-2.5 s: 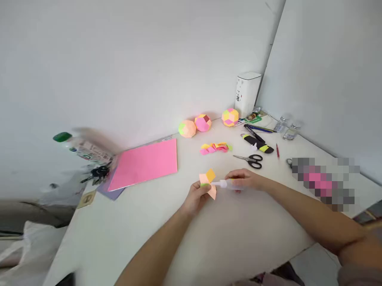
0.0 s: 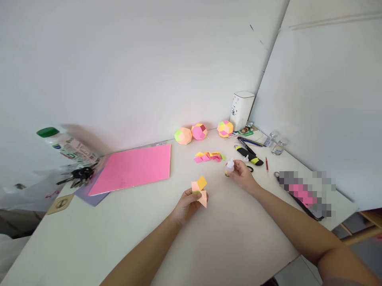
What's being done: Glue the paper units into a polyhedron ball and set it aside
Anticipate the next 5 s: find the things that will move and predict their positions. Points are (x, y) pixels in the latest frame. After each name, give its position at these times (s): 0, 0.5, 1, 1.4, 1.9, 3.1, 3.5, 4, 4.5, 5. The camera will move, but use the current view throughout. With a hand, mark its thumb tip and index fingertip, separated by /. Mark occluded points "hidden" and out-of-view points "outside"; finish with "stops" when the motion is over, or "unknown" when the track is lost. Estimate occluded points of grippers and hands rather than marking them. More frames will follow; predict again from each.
small glue bottle: (230, 167) (236, 161) stops
partly assembled multicolored paper ball: (200, 190) (197, 187) (195, 186) (195, 188) (196, 187) (206, 198) (207, 199) (208, 200) (210, 202) (211, 204)
bunch of folded paper units: (209, 157) (209, 157) (202, 154) (215, 179) (223, 179) stops
yellow-orange folded paper unit: hidden hidden hidden (189, 152) (192, 156) (212, 193) (211, 193) (211, 194) (209, 196) (210, 199)
left hand: (202, 194)/(203, 198) (200, 189)/(201, 191) (199, 188)/(199, 188) (199, 189)/(200, 188) (199, 189)/(200, 190) (210, 202)/(214, 206) (210, 202)/(214, 205) (211, 203)/(215, 205) (214, 205)/(215, 210) (214, 208)/(217, 211)
right hand: (227, 173)/(231, 164) (234, 174)/(237, 163) (196, 153)/(202, 149) (211, 181)/(208, 178) (192, 156)/(194, 154) (218, 195)/(220, 199) (217, 196)/(221, 203) (217, 197)/(222, 203) (216, 201)/(222, 207) (215, 203)/(221, 209)

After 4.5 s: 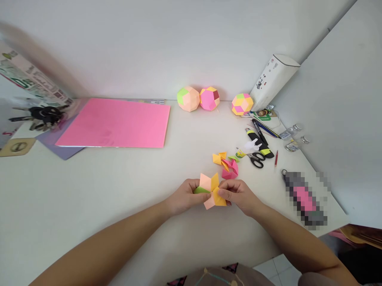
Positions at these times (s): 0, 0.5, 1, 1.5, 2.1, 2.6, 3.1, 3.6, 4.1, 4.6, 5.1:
small glue bottle: (247, 149) (247, 149) (247, 149) (247, 149) (247, 149) (247, 149) (247, 149) (249, 155) (229, 185) (227, 187) (227, 188)
partly assembled multicolored paper ball: (209, 190) (210, 191) (211, 191) (211, 192) (211, 192) (212, 184) (210, 182) (209, 179) (204, 176) (204, 179) (205, 180)
yellow-orange folded paper unit: (219, 196) (220, 199) (223, 206) (228, 218) (225, 222) (232, 218) (227, 215) (217, 211) (200, 204) (200, 207) (208, 210)
left hand: (214, 195)/(213, 199) (213, 198)/(215, 201) (215, 196)/(215, 201) (216, 198)/(220, 200) (216, 197)/(213, 200) (219, 200)/(218, 202) (214, 192)/(211, 192) (211, 186)/(210, 187) (207, 182)/(206, 186) (207, 183)/(206, 185) (207, 187)/(207, 189)
right hand: (218, 191)/(221, 197) (216, 193)/(219, 198) (215, 191)/(219, 197) (215, 190)/(219, 196) (215, 196)/(220, 199) (218, 192)/(219, 196) (249, 164)/(251, 165) (242, 164)/(250, 151) (234, 191)/(225, 180) (233, 193)/(224, 183) (233, 194)/(224, 185)

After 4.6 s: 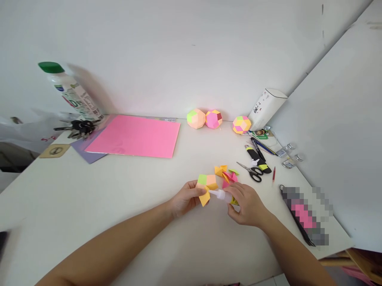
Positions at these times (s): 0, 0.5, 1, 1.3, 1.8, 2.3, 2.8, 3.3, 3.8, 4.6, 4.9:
small glue bottle: (227, 196) (226, 198) (227, 200) (227, 197) (226, 198) (234, 193) (248, 168) stops
pink folded paper unit: hidden hidden hidden hidden hidden hidden hidden hidden (232, 190) (225, 195) (224, 196)
left hand: (208, 190)/(208, 192) (209, 194)/(208, 196) (209, 196)/(207, 199) (210, 198)/(205, 201) (210, 198)/(206, 201) (210, 197)/(208, 200) (210, 194)/(206, 198) (210, 193)/(209, 196) (211, 195)/(212, 196) (211, 192)/(214, 194) (212, 196)/(214, 198)
right hand: (232, 203)/(223, 193) (232, 204)/(223, 195) (232, 206)/(223, 196) (232, 203)/(225, 194) (232, 203)/(224, 195) (234, 198)/(231, 189) (242, 171)/(251, 165) (244, 181)/(246, 171) (227, 189)/(227, 191) (222, 201)/(226, 200) (226, 195)/(226, 198)

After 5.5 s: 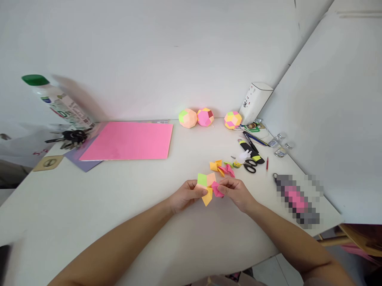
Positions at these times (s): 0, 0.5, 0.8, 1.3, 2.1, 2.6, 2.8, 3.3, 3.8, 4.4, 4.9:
small glue bottle: (240, 160) (240, 160) (240, 160) (240, 160) (240, 160) (240, 160) (240, 160) (241, 160) (226, 186) (221, 187) (221, 187)
partly assembled multicolored paper ball: (207, 187) (209, 188) (208, 188) (209, 189) (209, 189) (208, 186) (207, 183) (206, 184) (204, 181) (201, 176) (201, 177)
yellow-orange folded paper unit: (207, 198) (208, 200) (208, 201) (208, 201) (208, 201) (205, 194) (202, 189) (201, 189) (198, 183) (194, 179) (194, 179)
pink folded paper unit: (217, 190) (216, 192) (215, 193) (216, 193) (216, 195) (214, 196) (211, 194) (208, 195) (206, 191) (201, 188) (201, 188)
left hand: (208, 191)/(209, 192) (210, 193)/(213, 194) (210, 193)/(210, 195) (211, 194)/(210, 196) (210, 195)/(212, 195) (213, 194)/(211, 195) (211, 191)/(209, 193) (209, 191)/(209, 191) (206, 185)/(207, 185) (202, 181)/(203, 181) (202, 182)/(203, 181)
right hand: (218, 187)/(219, 190) (215, 189)/(218, 194) (215, 190)/(218, 195) (215, 190)/(218, 195) (215, 193)/(219, 196) (213, 195)/(217, 200) (229, 178)/(230, 180) (235, 163)/(240, 156) (224, 191)/(222, 178) (224, 193)/(218, 184) (226, 193)/(218, 184)

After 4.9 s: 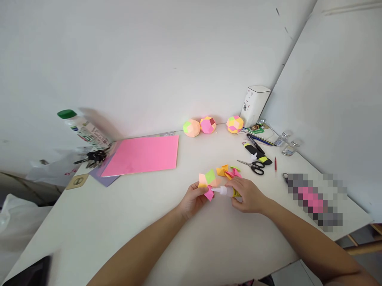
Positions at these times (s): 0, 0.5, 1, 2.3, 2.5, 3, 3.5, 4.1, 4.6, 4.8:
small glue bottle: (229, 191) (228, 190) (228, 190) (228, 187) (227, 186) (228, 187) (227, 189) (241, 175) (241, 172) (240, 171)
right hand: (234, 197)/(226, 189) (235, 195)/(225, 187) (235, 194)/(225, 187) (235, 183)/(226, 185) (233, 183)/(226, 185) (232, 184)/(226, 186) (235, 185)/(227, 188) (235, 177)/(239, 170) (233, 174)/(239, 167) (233, 175)/(239, 164)

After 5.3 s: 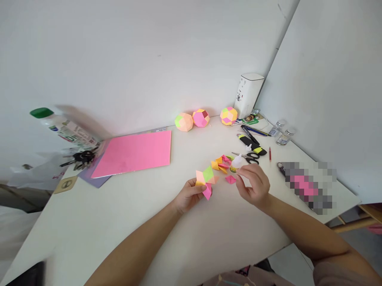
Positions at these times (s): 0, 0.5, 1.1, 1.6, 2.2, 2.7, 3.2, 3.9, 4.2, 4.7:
partly assembled multicolored paper ball: (206, 180) (207, 181) (214, 190) (213, 185) (216, 194) (215, 193) (216, 195) (216, 198) stops
yellow-orange folded paper unit: (200, 184) (204, 186) (217, 200) (219, 194) (221, 194) (223, 195) (226, 198) (224, 202) (222, 206) (224, 207)
pink folded paper unit: (208, 191) (214, 189) (220, 193) (220, 187) (223, 191) (222, 189) (222, 191) (221, 193) (219, 197) (221, 197)
left hand: (208, 186)/(209, 188) (210, 187)/(213, 186) (210, 184)/(213, 189) (212, 189)/(211, 188) (216, 189)/(217, 194) (213, 187)/(218, 191) (215, 188)/(216, 193) (212, 187)/(217, 182) stops
right hand: (237, 175)/(234, 170) (219, 194)/(221, 185) (221, 194)/(225, 196) (220, 188)/(222, 189) (222, 193)/(222, 195) (221, 189)/(223, 191) (220, 190)/(223, 190) (219, 191)/(222, 187) (218, 196)/(222, 192) (219, 194)/(223, 191)

